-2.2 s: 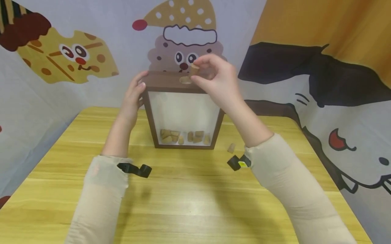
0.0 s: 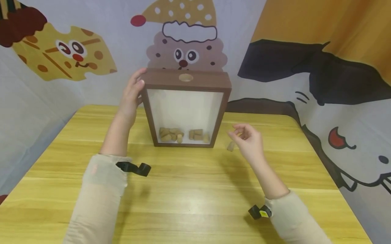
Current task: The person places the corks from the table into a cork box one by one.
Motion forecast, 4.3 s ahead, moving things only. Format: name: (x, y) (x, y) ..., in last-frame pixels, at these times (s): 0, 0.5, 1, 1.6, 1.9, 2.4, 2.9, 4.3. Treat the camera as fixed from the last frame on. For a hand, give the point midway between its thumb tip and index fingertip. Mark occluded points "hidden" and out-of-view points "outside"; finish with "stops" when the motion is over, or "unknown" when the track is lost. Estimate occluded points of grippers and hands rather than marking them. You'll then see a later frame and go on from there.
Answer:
tan cork: (231, 146) (231, 146) (231, 147) (233, 144) (234, 135) (224, 112) (202, 78) (186, 70)
right hand: (232, 130) (236, 141) (234, 144) (234, 142) (234, 134) (225, 112) (203, 78) (187, 69)

